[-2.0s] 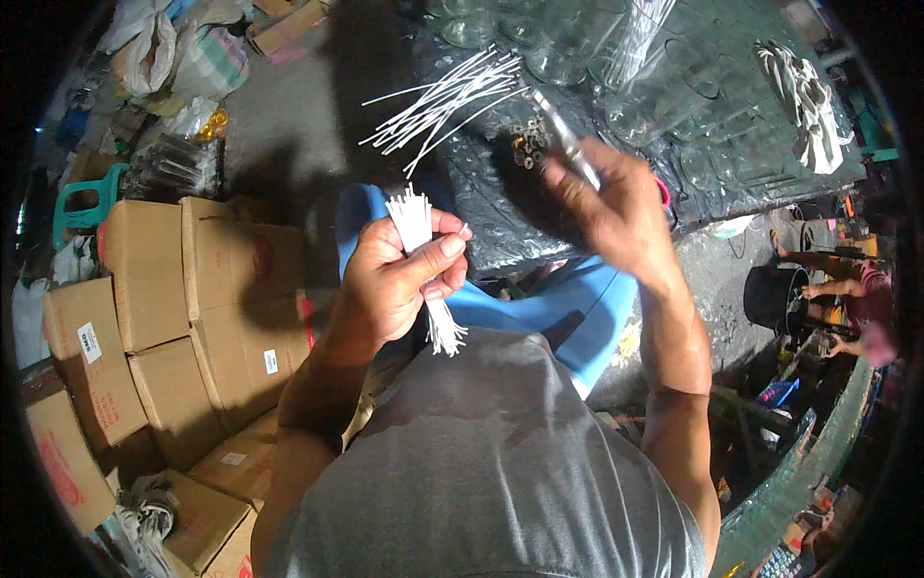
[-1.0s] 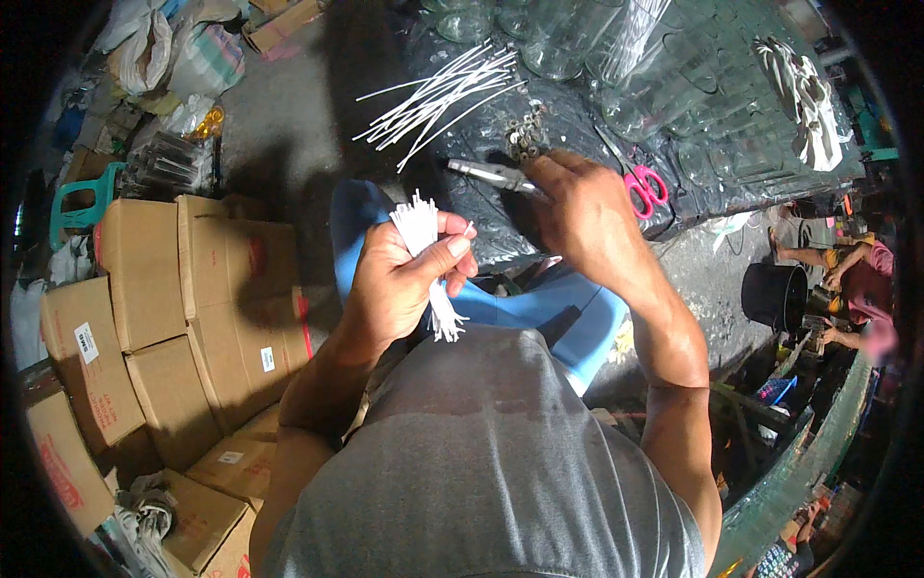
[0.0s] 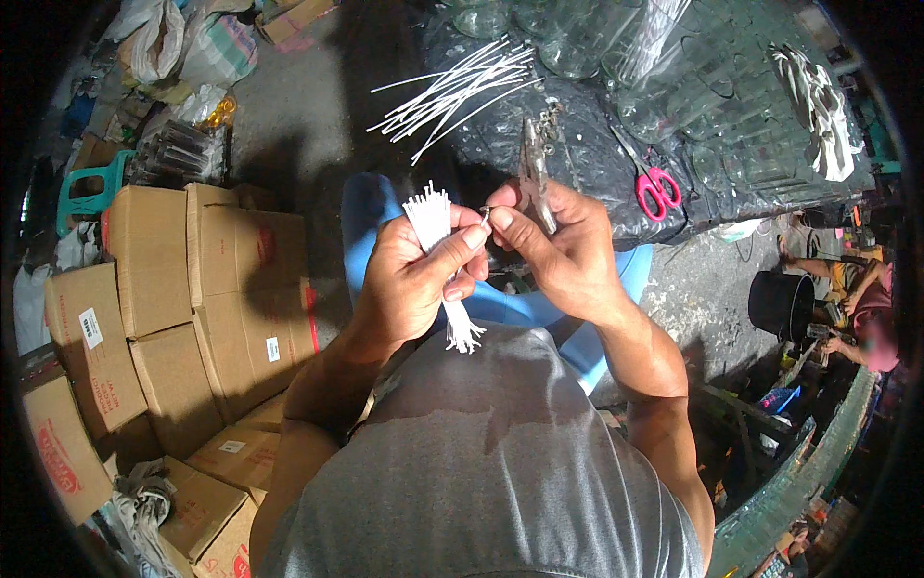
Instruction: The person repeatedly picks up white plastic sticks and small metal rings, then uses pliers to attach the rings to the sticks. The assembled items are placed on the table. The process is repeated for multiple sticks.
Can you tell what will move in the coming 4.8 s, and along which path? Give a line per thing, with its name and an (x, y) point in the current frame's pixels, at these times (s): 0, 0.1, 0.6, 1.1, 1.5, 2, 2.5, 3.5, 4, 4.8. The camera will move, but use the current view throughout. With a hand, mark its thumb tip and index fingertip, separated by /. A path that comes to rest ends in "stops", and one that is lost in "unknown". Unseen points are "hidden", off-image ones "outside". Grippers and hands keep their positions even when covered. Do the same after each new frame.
bundle of white sticks: (443, 266) (442, 266) (440, 267) (423, 264) (409, 258) (413, 253) (426, 253) (369, 116) (396, 263) (415, 266)
metal pliers: (536, 176) (535, 177) (532, 179) (506, 194) (496, 213) (497, 211) (506, 213) (572, 112) (535, 106) (505, 155)
small metal ring: (485, 212) (483, 213) (481, 213) (454, 205) (435, 199) (441, 199) (457, 202) hidden hidden hidden
single white stick: (481, 224) (479, 224) (477, 223) (450, 214) (431, 205) (438, 205) (454, 208) (398, 84) hidden hidden
left hand: (474, 231)/(481, 226) (473, 231)/(480, 225) (470, 229)/(477, 226) (446, 221)/(452, 221) (428, 209)/(433, 209) (439, 213)/(443, 212) (456, 215)/(461, 213) (393, 120)/(378, 119) (407, 234)/(413, 229) (448, 240)/(442, 232)
right hand: (497, 215)/(496, 212) (496, 214)/(495, 211) (493, 219)/(492, 211) (510, 221)/(540, 219) (518, 240)/(552, 230) (509, 252)/(550, 224) (507, 259)/(545, 216) (595, 140)/(595, 120) (560, 132)/(559, 111) (476, 205)/(471, 197)

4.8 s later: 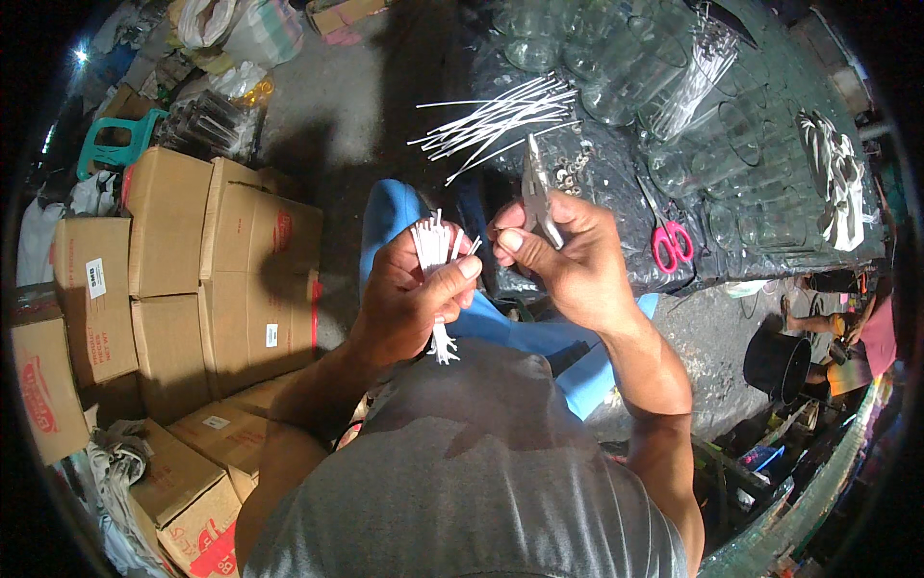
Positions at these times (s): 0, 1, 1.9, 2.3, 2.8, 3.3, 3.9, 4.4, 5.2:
bundle of white sticks: (436, 283) (418, 281) (409, 274) (393, 278) (393, 276) (404, 281) (443, 277) (456, 296) (419, 292)
metal pliers: (537, 192) (507, 198) (507, 206) (502, 247) (484, 246) (495, 237) (618, 210) (527, 267) (695, 315)
small metal ring: (492, 234) (459, 226) (449, 223) (429, 231) (429, 234) hidden hidden hidden hidden
single white stick: (475, 246) (456, 235) (447, 230) (426, 236) (427, 238) (426, 249) (466, 245) (503, 277) (452, 258)
left hand: (470, 263)/(466, 254) (451, 246)/(454, 244) (439, 242)/(441, 226) (422, 243)/(433, 212) (428, 249)/(439, 220) (435, 257)/(446, 250) (474, 256)/(496, 239) (498, 283)/(507, 283) (445, 262)/(454, 260)
right hand: (503, 236)/(499, 227) (469, 235)/(469, 224) (483, 243)/(490, 218) (512, 274)/(554, 272) (500, 272)/(540, 267) (506, 263)/(546, 263) (628, 244)/(648, 249) (519, 289)/(524, 270) (645, 297)/(649, 297)

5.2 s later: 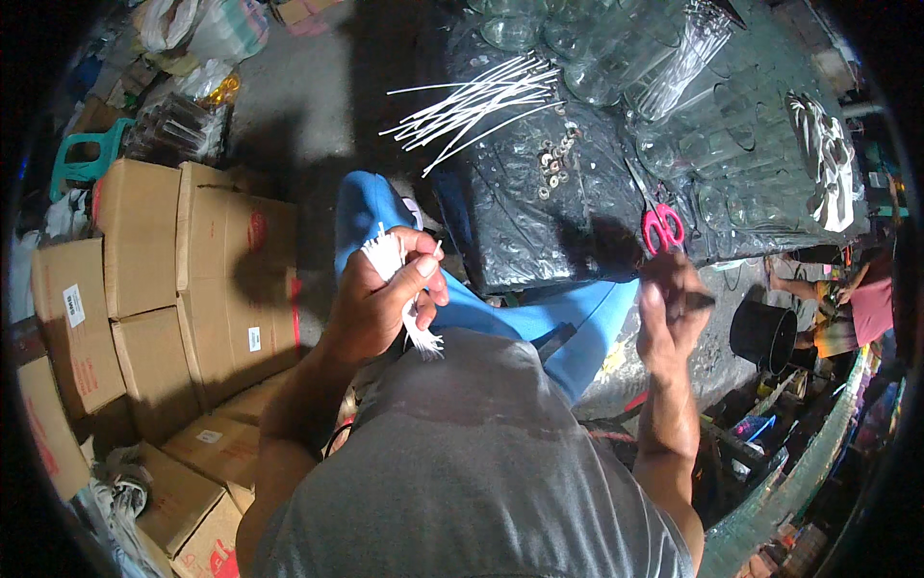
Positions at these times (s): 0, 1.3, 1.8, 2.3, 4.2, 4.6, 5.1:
bundle of white sticks: (403, 289) (420, 222) (475, 289) (477, 292) (494, 307) (488, 307) (494, 301)
metal pliers: (690, 301) hidden (609, 221) (544, 179) (581, 205) (594, 204) (578, 247)
single white stick: (436, 250) hidden (506, 233) (508, 235) (548, 299) (559, 299) (569, 304)
left hand: (429, 255)/(438, 252) (463, 211)/(465, 216) (503, 242)/(503, 237) (499, 240)/(505, 238) (522, 261)/(532, 269) (511, 261)/(517, 252) (517, 254)/(522, 214)
right hand: (639, 283)/(642, 282) (607, 364)/(608, 370) (625, 248)/(625, 226) (581, 189)/(567, 162) (534, 240)/(531, 237) (559, 241)/(562, 211) (594, 285)/(626, 272)

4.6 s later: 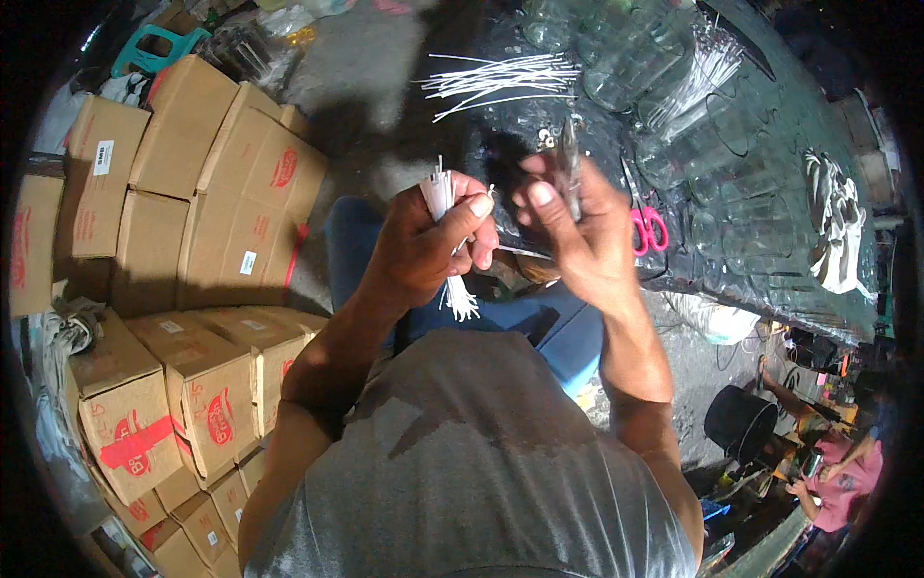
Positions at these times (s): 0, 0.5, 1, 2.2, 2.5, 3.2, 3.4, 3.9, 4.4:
bundle of white sticks: (448, 238) (451, 227) (455, 225) (443, 171) (465, 223) (488, 223) (486, 223) (478, 217) (473, 209)
metal pliers: (569, 169) (548, 209) (545, 207) (553, 122) (580, 119) (603, 166) (602, 170) (587, 169) (563, 194)
small metal ring: hidden hidden hidden hidden hidden (541, 178) (538, 178) (530, 173) (524, 163)
single white stick: hidden hidden hidden hidden (514, 186) (536, 185) (534, 184) (526, 178) (520, 167)
left hand: (479, 199)/(488, 198) (482, 186)/(498, 159) (491, 194)/(510, 174) (470, 161)/(468, 147) (504, 194)/(508, 192) (527, 195)/(535, 193) (525, 194)/(531, 195) (517, 181)/(521, 186) (514, 170)/(520, 177)
right hand: (528, 193)/(539, 172) (554, 245)/(594, 251) (548, 234)/(579, 228) (572, 150)/(575, 132) (578, 150)/(583, 143) (552, 183)/(547, 179) (547, 184)/(546, 178) (551, 188)/(562, 170) (561, 225)/(596, 231)

